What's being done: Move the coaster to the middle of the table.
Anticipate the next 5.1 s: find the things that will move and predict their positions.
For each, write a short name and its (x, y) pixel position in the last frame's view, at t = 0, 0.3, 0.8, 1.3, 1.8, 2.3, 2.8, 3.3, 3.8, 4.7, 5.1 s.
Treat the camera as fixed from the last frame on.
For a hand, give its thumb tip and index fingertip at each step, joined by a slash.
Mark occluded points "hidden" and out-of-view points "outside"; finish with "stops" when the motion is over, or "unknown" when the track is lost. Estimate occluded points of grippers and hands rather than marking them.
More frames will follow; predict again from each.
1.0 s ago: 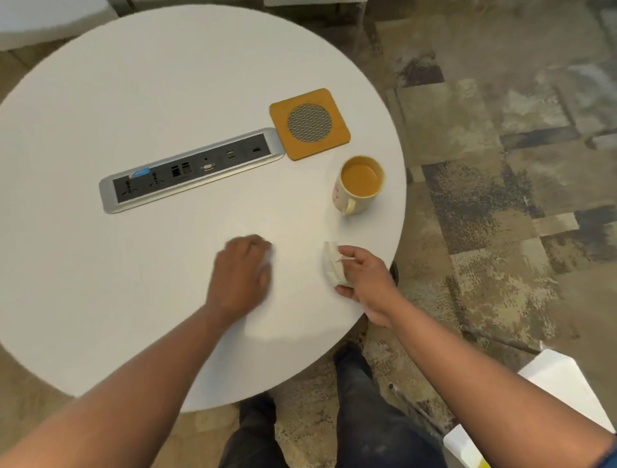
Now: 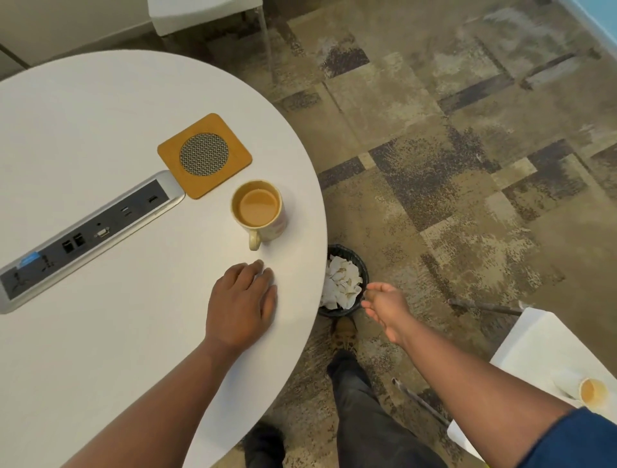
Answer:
square wooden coaster with mesh center: (204, 154) (204, 154) (204, 154) (204, 154) (208, 154) (137, 162) (121, 287) (153, 324) stops
left hand: (267, 287)/(265, 273) (262, 288)/(264, 275) (212, 254)/(216, 231) (198, 206)/(196, 196) (188, 187)/(195, 189) (98, 217)/(99, 214) (88, 338)/(90, 345) (120, 373)/(127, 378) (124, 378)/(128, 380) stops
right hand: (368, 294)/(366, 288) (326, 259)/(322, 260) (308, 220)/(301, 211) (258, 157)/(256, 145) (249, 150)/(248, 143) (186, 171)/(180, 143) (164, 294)/(150, 277) (190, 333)/(191, 317) (191, 333)/(193, 309) (190, 333)/(192, 304) (190, 332)/(192, 304)

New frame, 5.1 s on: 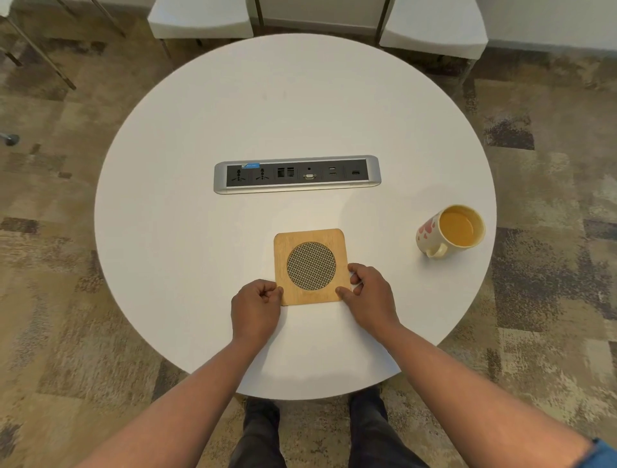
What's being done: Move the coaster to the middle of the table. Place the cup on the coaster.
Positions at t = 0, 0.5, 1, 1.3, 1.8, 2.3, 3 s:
cream patterned mug of tea: (450, 231) (450, 231) (450, 231) (450, 231) (450, 230) (420, 226) (320, 251)
left hand: (278, 289)/(280, 290) (275, 292)/(283, 265) (326, 271)/(327, 249) (410, 243)/(405, 214) (414, 234)/(431, 221) (376, 234)/(397, 223) (275, 273)/(295, 258)
right hand: (338, 288)/(347, 268) (340, 290)/(338, 265) (409, 267)/(415, 267) (434, 255)/(436, 251) (441, 250)/(433, 247) (421, 256)/(406, 261) (322, 286)/(313, 297)

